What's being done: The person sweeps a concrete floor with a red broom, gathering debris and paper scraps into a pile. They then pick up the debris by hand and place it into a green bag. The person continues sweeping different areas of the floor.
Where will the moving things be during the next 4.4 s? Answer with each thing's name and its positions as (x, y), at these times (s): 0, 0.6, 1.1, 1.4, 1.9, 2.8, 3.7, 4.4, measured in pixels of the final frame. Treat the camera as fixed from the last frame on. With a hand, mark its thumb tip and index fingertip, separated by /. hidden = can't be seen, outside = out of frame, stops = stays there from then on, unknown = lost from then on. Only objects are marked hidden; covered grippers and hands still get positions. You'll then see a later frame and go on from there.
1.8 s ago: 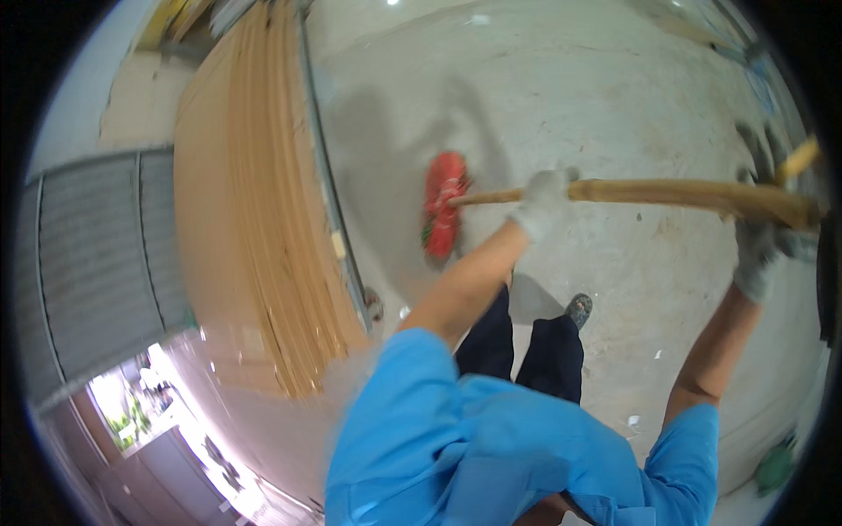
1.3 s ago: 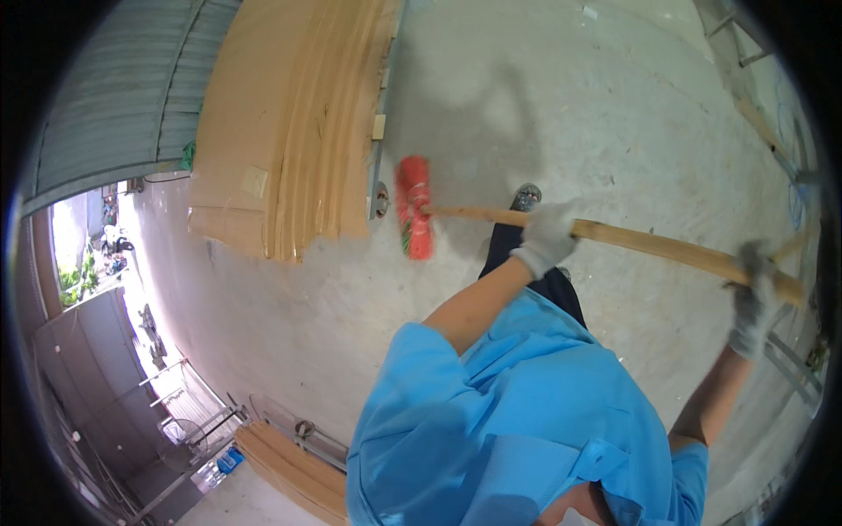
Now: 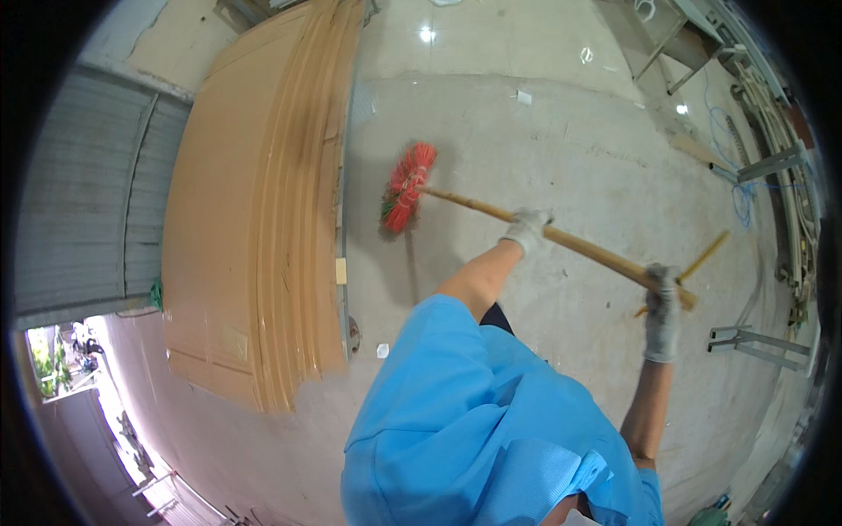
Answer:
red broom with bamboo handle: (487, 209) (656, 174) (431, 45) (471, 47) (666, 104) outside outside outside
thin yellow strip: (693, 264) (642, 107) (583, 22) (619, 32) hidden outside hidden outside
long white foam sheet: hidden (383, 43) outside outside (603, 34) outside (611, 73) (611, 73)
left hand: (554, 236)/(558, 222) (698, 226)/(706, 226) (474, 70)/(476, 69) (510, 84)/(514, 80) (701, 161)/(702, 163) (514, 25)/(516, 27) outside (608, 24)/(609, 28)

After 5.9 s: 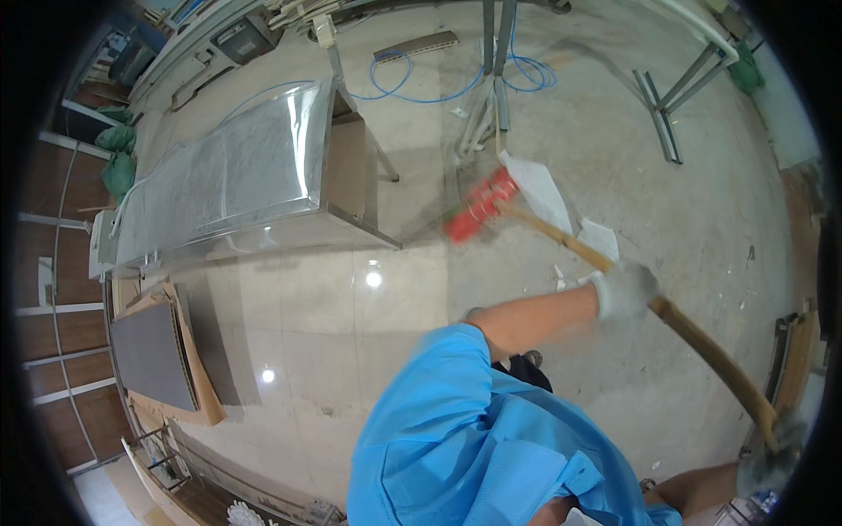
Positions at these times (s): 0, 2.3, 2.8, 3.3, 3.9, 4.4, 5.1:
red broom with bamboo handle: (568, 242) (736, 226) (706, 252) (762, 256) (715, 214) (663, 147) (663, 147)
thin yellow strip: hidden hidden (815, 318) (764, 337) (708, 350) (678, 347) hidden
long white foam sheet: (537, 191) (667, 182) (671, 226) (730, 208) (657, 222) (657, 222) (660, 233)
short white foam sheet: (599, 239) (599, 239) (599, 239) (599, 239) (599, 239) (599, 239) (659, 361)
left hand: (636, 296)/(636, 295) (760, 256)/(765, 256) (728, 277)/(733, 277) (776, 289)/(778, 293) (734, 235)/(733, 239) (636, 167)/(631, 159) (662, 226)/(652, 222)

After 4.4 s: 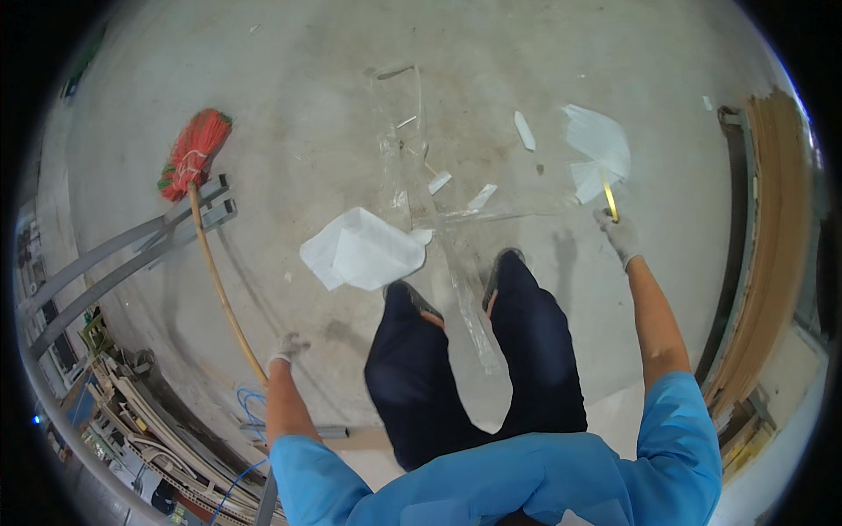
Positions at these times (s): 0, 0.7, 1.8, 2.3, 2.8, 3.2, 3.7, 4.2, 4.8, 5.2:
thin yellow strip: (610, 200) hidden (594, 226) (564, 268) (415, 99) (358, 116) hidden hidden hidden hidden
long white foam sheet: (362, 250) (379, 219) (363, 165) (390, 165) (398, 151) (245, 204) hidden hidden hidden hidden
short white foam sheet: (596, 151) (588, 137) (336, 114) (360, 117) (380, 87) (295, 96) hidden hidden hidden hidden
clear plastic film strip: (428, 217) (428, 217) (425, 218) (436, 212) (421, 50) (411, 265) (35, 278) hidden hidden hidden
small square white scrap: (546, 311) (546, 311) (546, 311) (547, 261) (429, 74) (328, 56) hidden hidden hidden hidden
left hand: (304, 333)/(291, 324) (361, 207)/(358, 210) (352, 154)/(351, 150) (371, 139)/(362, 128) (405, 142)/(400, 129) (304, 186)/(284, 157) unknown
right hand: (597, 212)/(604, 213) (582, 150)/(600, 149) (578, 233)/(581, 235) (541, 270)/(544, 272) (418, 132)/(420, 121) (352, 152)/(362, 170) unknown

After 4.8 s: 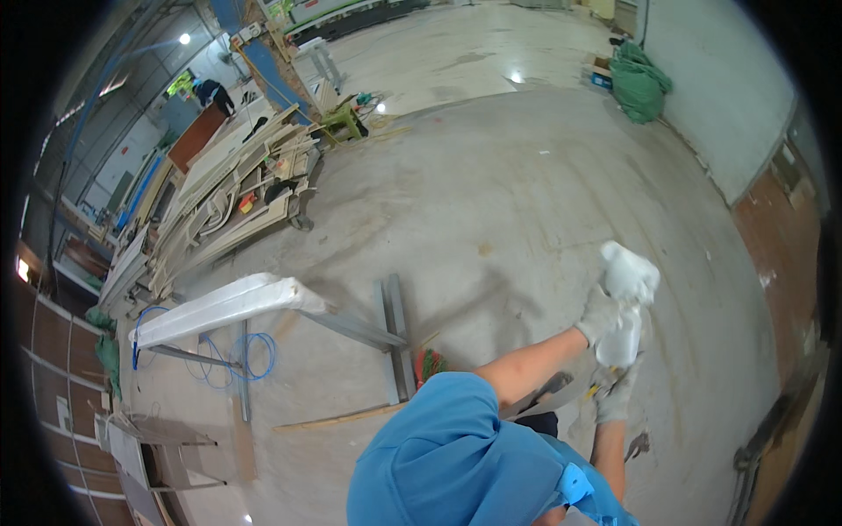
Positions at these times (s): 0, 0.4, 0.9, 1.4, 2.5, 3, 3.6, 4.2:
thin yellow strip: (595, 389) (617, 195) (616, 148) hidden (604, 55) (615, 43) (652, 65) (647, 74)
long white foam sheet: (624, 305) (595, 237) (565, 119) (580, 70) (594, 55) (606, 43) (628, 37) (650, 70)
short white foam sheet: (630, 274) (604, 196) (574, 91) (584, 50) (595, 42) (606, 31) (630, 27) (652, 59)
clear plastic film strip: (547, 346) (584, 219) (596, 128) (601, 69) (599, 61) (606, 46) (627, 40) (659, 72)
left hand: (635, 297)/(621, 273) (612, 219)/(614, 214) (579, 103)/(578, 99) (589, 59)/(588, 56) (597, 47)/(597, 45) (604, 35)/(604, 30) (629, 29)/(628, 25) (646, 58)/(649, 57)
right hand: (642, 352)/(618, 341) (616, 212)/(607, 207) (619, 143)/(622, 142) (599, 91)/(599, 93) (604, 45)/(602, 50) (609, 33)/(607, 34) (643, 53)/(645, 57) (645, 64)/(646, 67)

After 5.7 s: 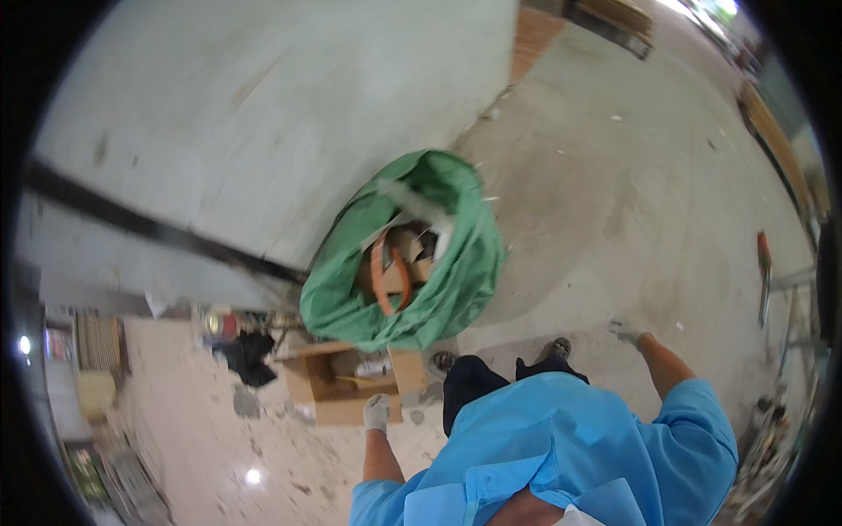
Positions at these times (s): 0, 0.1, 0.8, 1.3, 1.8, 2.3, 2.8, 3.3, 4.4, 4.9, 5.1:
red broom with bamboo handle: (764, 270) (764, 270) (764, 270) (764, 270) (764, 270) (764, 270) (764, 270) (764, 273) (783, 219) (797, 243) (788, 260)
left hand: (385, 394)/(385, 393) (399, 370)/(401, 370) (591, 272)/(585, 272) (701, 196)/(698, 196) (739, 212)/(736, 214) (763, 193)/(761, 194) (754, 192)/(754, 192) (761, 190)/(758, 190) (808, 231)/(808, 228) (802, 238)/(803, 241) (805, 244)/(806, 246)
right hand: (609, 328)/(610, 327) (621, 354)/(622, 354) (697, 339)/(693, 339) (687, 350)/(682, 355) (772, 289)/(770, 293) (750, 285)/(748, 286) (792, 258)/(791, 261) (774, 251)/(772, 257) (795, 215)/(796, 221) unknown

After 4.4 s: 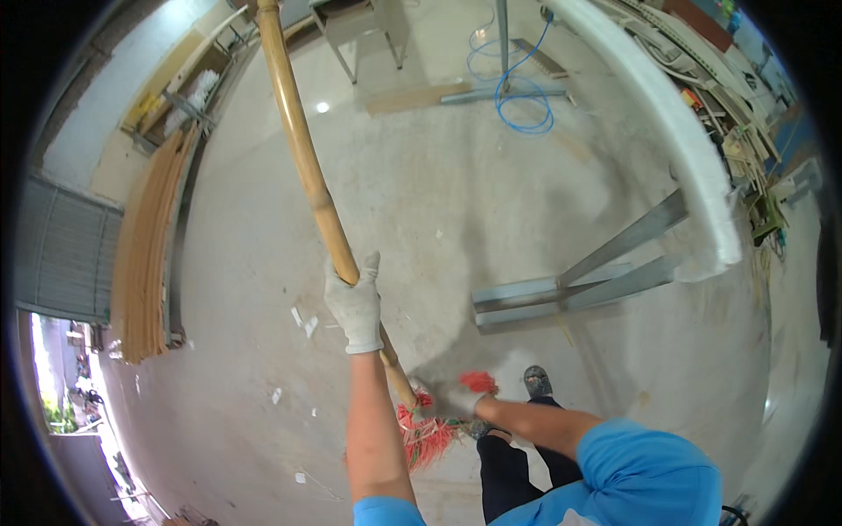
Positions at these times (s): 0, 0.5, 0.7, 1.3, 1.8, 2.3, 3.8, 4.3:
red broom with bamboo handle: (382, 345) (477, 307) (476, 263) (352, 205) (330, 328) (270, 141) (198, 295) (219, 389)
left hand: (380, 263)/(362, 265) (476, 315)/(475, 302) (462, 265)/(456, 245) (362, 157)/(358, 156) (308, 264)/(301, 262) (255, 92)/(255, 101) (143, 259)/(142, 258) (166, 371)/(168, 371)

